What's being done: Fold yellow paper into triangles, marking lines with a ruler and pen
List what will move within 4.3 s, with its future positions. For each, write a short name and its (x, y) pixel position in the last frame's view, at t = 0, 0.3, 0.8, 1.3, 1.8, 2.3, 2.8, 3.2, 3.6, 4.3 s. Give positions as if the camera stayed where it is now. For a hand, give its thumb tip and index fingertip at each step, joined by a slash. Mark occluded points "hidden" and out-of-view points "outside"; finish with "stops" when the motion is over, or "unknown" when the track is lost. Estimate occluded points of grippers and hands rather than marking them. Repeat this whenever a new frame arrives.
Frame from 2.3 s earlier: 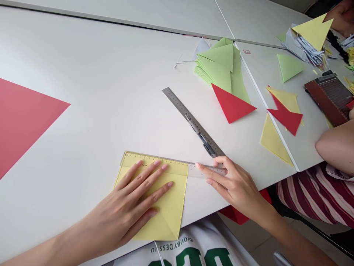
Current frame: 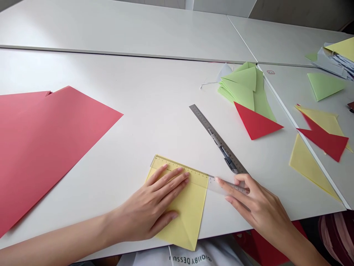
clear plastic ruler: (203, 181) (203, 181) (203, 181) (203, 181) (203, 177) (206, 177) (206, 177) (203, 181) (204, 181) (202, 173)
black and grey pen: (223, 151) (223, 151) (223, 151) (223, 151) (223, 151) (225, 150) (233, 149) (218, 175) (217, 176) (248, 164)
right hand: (231, 195)/(218, 180) (231, 196)/(218, 180) (231, 196)/(218, 180) (232, 195)/(218, 180) (232, 193)/(219, 178) (231, 162)/(224, 146) (242, 154)/(222, 149) (211, 181)/(211, 179) (209, 187)/(211, 182) (268, 165)/(223, 148)

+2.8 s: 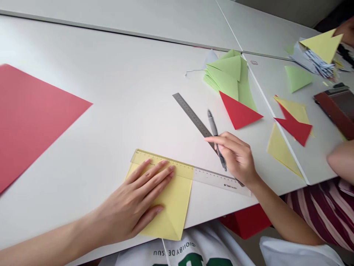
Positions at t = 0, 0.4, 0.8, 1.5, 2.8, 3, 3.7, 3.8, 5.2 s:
black and grey pen: (217, 140) (202, 167) (201, 168) (229, 154) (235, 160) stops
left hand: (160, 203)/(175, 176) (158, 211)/(173, 180) (157, 211)/(173, 180) (156, 208)/(172, 179) (161, 203)/(174, 174) stops
right hand: (224, 146)/(205, 141) (196, 174)/(195, 172) (194, 180)/(196, 175) (248, 154)/(207, 140) (200, 159)/(209, 167) stops

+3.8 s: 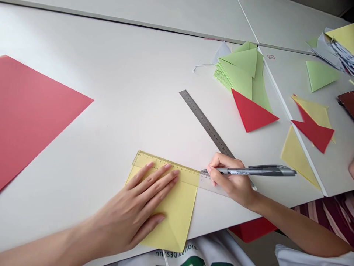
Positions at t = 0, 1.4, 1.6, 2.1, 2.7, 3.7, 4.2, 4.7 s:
folded yellow paper square: (164, 201) (164, 201) (164, 201) (164, 201) (164, 201) (160, 201) (159, 192) (162, 189)
clear plastic ruler: (192, 177) (192, 177) (192, 177) (192, 177) (192, 177) (206, 194) stops
black and grey pen: (249, 171) (247, 169) (246, 169) (246, 169) (246, 169) (249, 254) (240, 251) (245, 263)
left hand: (161, 209)/(178, 182) (162, 209)/(178, 179) (163, 208)/(177, 180) (163, 209)/(177, 179) (163, 208)/(179, 180) (151, 206)/(171, 185) (172, 183)/(157, 170) (165, 179)/(160, 170)
right hand: (207, 166)/(217, 177) (206, 166)/(217, 175) (206, 167)/(218, 176) (207, 166)/(219, 175) (206, 167)/(219, 176) (249, 232)/(238, 242) (234, 229)/(224, 233) (222, 231)/(216, 209)

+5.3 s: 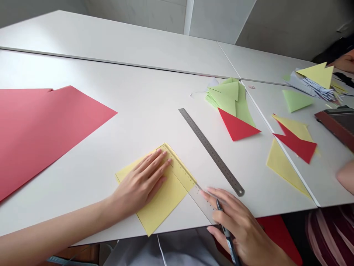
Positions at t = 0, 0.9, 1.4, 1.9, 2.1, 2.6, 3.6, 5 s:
clear plastic ruler: (194, 189) (192, 187) (192, 187) (192, 189) (192, 190) (193, 190) (195, 230) (189, 229)
black and grey pen: (228, 236) hidden hidden (216, 206) (216, 208) (220, 216) (250, 262) (236, 248)
left hand: (164, 178)/(174, 161) (161, 177)/(169, 159) (161, 177)/(170, 158) (161, 177)/(170, 158) (161, 177)/(170, 157) (162, 177)/(171, 157) (168, 182)/(183, 169) (169, 186)/(185, 173)

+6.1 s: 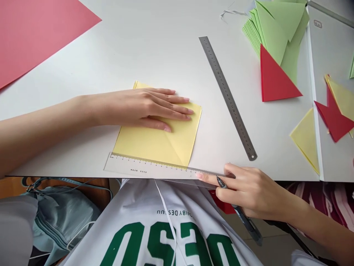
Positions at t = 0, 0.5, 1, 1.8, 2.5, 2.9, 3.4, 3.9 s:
clear plastic ruler: (177, 174) (177, 174) (204, 143) (198, 142) stops
black and grey pen: (239, 211) (239, 211) (234, 195) (219, 179) stops
left hand: (174, 132)/(194, 119) (177, 133)/(194, 119) (169, 111)/(180, 100) (169, 115)/(185, 97) stops
right hand: (238, 186)/(226, 198) (238, 188)/(226, 198) (235, 185)/(228, 196) (215, 177)/(208, 177) unknown

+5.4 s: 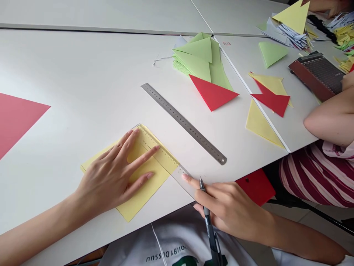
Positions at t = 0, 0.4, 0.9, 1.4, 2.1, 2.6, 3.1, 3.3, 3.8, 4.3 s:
black and grey pen: (209, 223) (209, 224) (211, 206) (209, 157) (166, 114) (169, 113) stops
left hand: (149, 171)/(159, 147) (148, 171)/(159, 147) (147, 172)/(157, 150) (144, 175)/(152, 152) (145, 175)/(153, 151) (147, 172)/(157, 151) (148, 173)/(158, 150) (148, 173)/(158, 150) stops
right hand: (206, 200)/(188, 192) (206, 201)/(189, 194) (194, 202)/(186, 181) (179, 142)/(168, 141) (140, 122)/(147, 126) (144, 120)/(150, 124) (144, 120)/(152, 125) (144, 120)/(153, 125) (143, 119)/(153, 125) (140, 121)/(150, 126)

